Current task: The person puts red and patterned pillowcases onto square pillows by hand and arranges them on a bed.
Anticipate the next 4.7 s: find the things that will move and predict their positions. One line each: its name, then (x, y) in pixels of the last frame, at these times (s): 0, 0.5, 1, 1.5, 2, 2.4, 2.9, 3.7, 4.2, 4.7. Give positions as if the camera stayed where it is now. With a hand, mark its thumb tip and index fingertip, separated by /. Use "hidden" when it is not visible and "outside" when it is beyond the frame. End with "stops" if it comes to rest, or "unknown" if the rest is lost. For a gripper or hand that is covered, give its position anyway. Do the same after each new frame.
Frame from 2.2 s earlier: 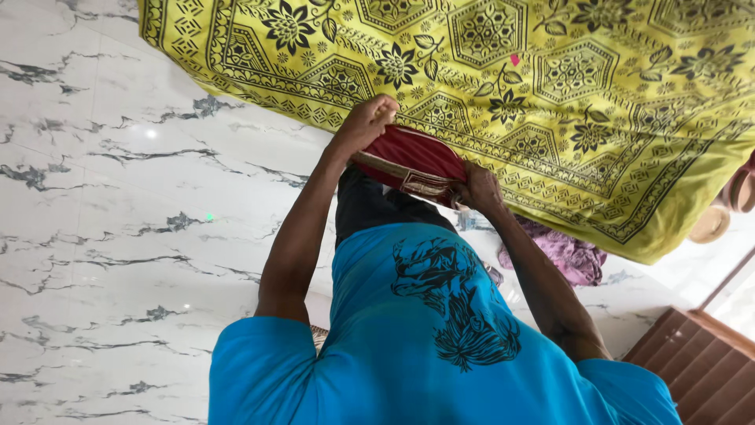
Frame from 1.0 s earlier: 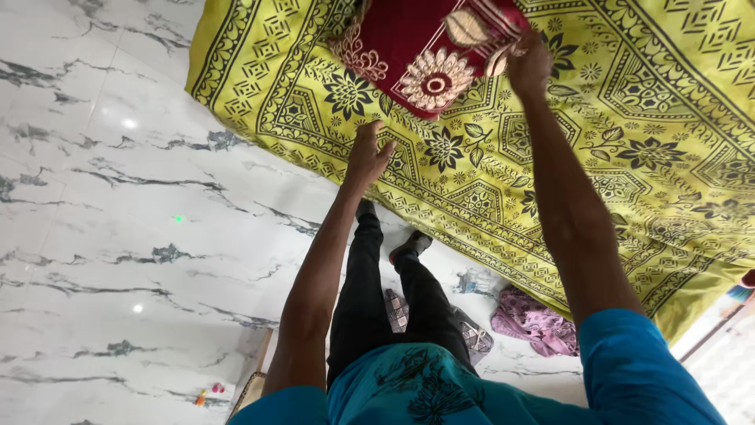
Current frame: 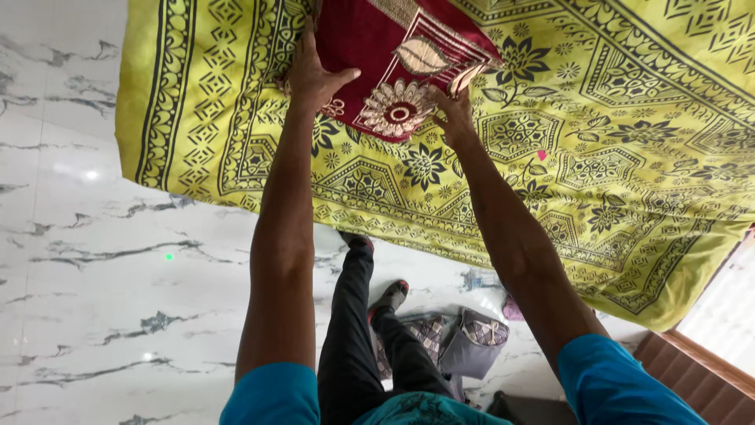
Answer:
red pillow with gold flower design: (395, 65) (426, 65) (429, 57) (426, 65) stops
left hand: (358, 72)/(304, 18) (397, 71)/(348, 34) (391, 79)/(340, 44) (362, 291)/(334, 268) (440, 330)/(424, 314) (466, 326)/(458, 309) (450, 352)/(439, 338) (510, 358)/(504, 339) (550, 359)/(542, 343) (546, 364)/(541, 350)
right hand: (433, 92)/(458, 90) (449, 90)/(454, 89) (450, 96)/(492, 90) (464, 302)/(476, 279) (547, 368)/(545, 360) outside/(485, 421) outside outside outside outside

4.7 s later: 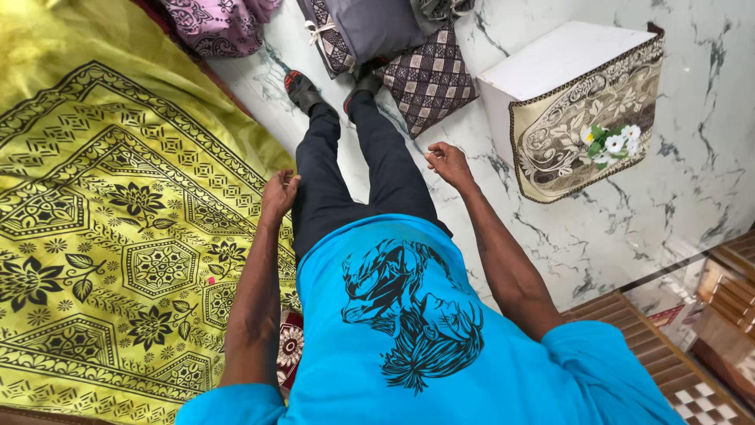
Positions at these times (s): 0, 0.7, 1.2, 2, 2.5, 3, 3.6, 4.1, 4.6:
red pillowcase with gold trim: outside outside outside outside (371, 62) outside (278, 173) (277, 234) (367, 199)
left hand: (297, 176)/(289, 170) (337, 141)/(324, 126) (333, 87)/(323, 76) (349, 77)/(332, 61) (317, 71)/(319, 66) (377, 117)/(383, 110) (234, 304)/(230, 294) (180, 268)/(162, 266) (260, 242)/(250, 234)
right hand: (426, 155)/(428, 149) (436, 80)/(440, 74) unknown

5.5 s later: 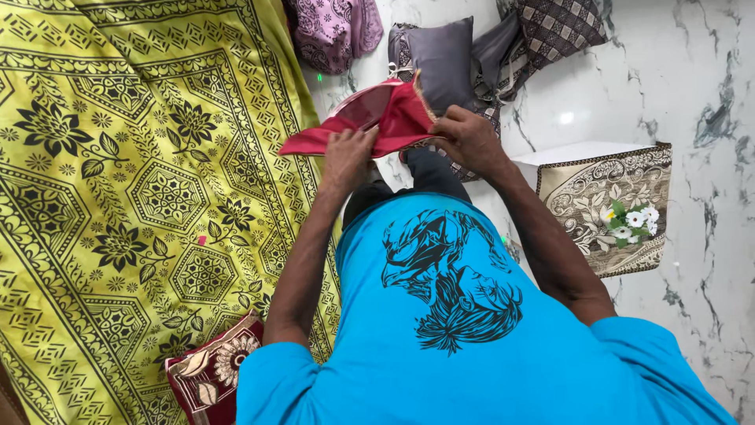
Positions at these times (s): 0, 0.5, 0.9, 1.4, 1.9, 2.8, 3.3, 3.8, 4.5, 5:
red pillowcase with gold trim: (368, 122) (408, 137) (460, 53) (383, 179) (241, 168) (240, 180) stops
dark checkered pillow: (474, 148) (474, 148) (474, 148) (474, 148) (474, 148) (474, 148) (474, 148) (474, 148) (484, 151) (472, 186)
left hand: (368, 162)/(374, 129) (334, 115)/(329, 110) (301, 82)/(303, 71) (321, 202)/(325, 202) (147, 256)/(147, 241) (384, 243)/(369, 235) (413, 242)/(394, 226) (410, 229)/(395, 215) (407, 231)/(391, 220) (401, 198)/(420, 178)
right hand: (430, 145)/(434, 134) (480, 145)/(491, 138) (528, 95)/(528, 89) (455, 182)/(445, 178) (329, 208)/(320, 196) (450, 201)/(454, 196) (470, 209)/(469, 209) (462, 177)/(462, 185) (492, 177)/(495, 178) (524, 213)/(529, 206)

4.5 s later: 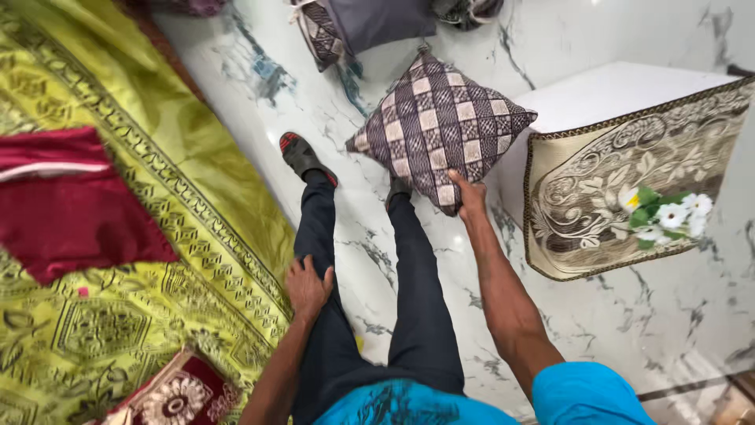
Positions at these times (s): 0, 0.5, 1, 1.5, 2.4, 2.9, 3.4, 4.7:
red pillowcase with gold trim: (73, 203) (73, 203) (73, 203) (73, 203) (73, 203) (73, 203) (96, 201) (97, 245)
dark checkered pillow: (440, 130) (382, 259) (159, 294) outside outside (59, 59) outside (35, 95)
left hand: (331, 269)/(308, 255) (252, 302)/(296, 245) outside/(50, 360) outside (16, 31)/(38, 39) (59, 39)/(35, 39) (85, 165)/(90, 190) (135, 231)/(137, 236)
right hand: (450, 173)/(458, 168) (478, 257)/(489, 239) (304, 224)/(289, 193) outside outside outside outside outside

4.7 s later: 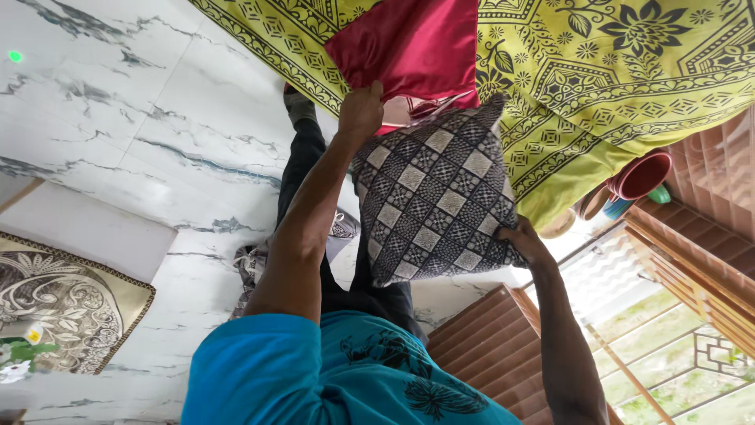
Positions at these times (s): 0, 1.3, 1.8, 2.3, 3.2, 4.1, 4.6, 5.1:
red pillowcase with gold trim: (410, 53) (418, 66) (416, 60) (416, 53) (394, 49) (392, 52) (392, 95) (415, 187)
dark checkered pillow: (434, 195) (431, 151) (422, 148) (417, 132) (402, 144) (395, 152) (395, 196) (399, 257)
left hand: (378, 103)/(376, 95) (343, 123)/(346, 119) (347, 127)/(346, 120) (346, 103)/(346, 100) (347, 117)/(334, 119) (331, 112)/(329, 102) (331, 164)/(331, 162) (328, 237)/(328, 233)
right hand: (499, 234)/(493, 223) (499, 155)/(488, 148) (488, 161)/(476, 154) (484, 159)/(478, 158) (470, 165)/(469, 164) (463, 99)/(466, 82) (461, 156)/(461, 157) (478, 226)/(477, 221)

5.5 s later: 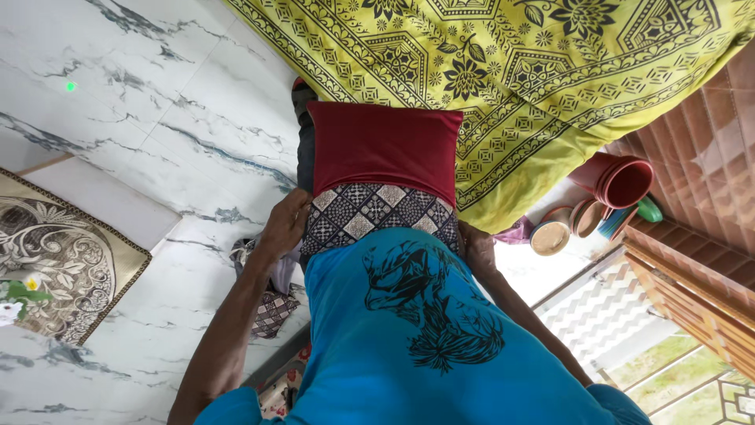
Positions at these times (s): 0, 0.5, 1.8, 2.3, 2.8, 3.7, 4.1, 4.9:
red pillowcase with gold trim: (383, 146) (379, 126) (415, 161) (460, 142) (436, 154) (398, 131) (393, 138) (368, 131)
dark checkered pillow: (380, 213) (385, 172) (391, 103) (386, 93) (394, 74) (407, 80) (413, 103) (389, 99)
left hand: (306, 205)/(309, 202) (300, 154)/(300, 151) (394, 172)/(393, 158) (412, 167)/(413, 161) (431, 153)/(432, 146) (358, 64)/(368, 24) (344, 79)/(345, 61) (343, 84)/(331, 96)
right hand: (454, 231)/(452, 224) (466, 192)/(465, 189) (468, 148)/(464, 138) (464, 139)/(461, 135) (481, 136)/(492, 113) (445, 171)/(444, 177) (459, 179)/(455, 186) (410, 138)/(414, 148)

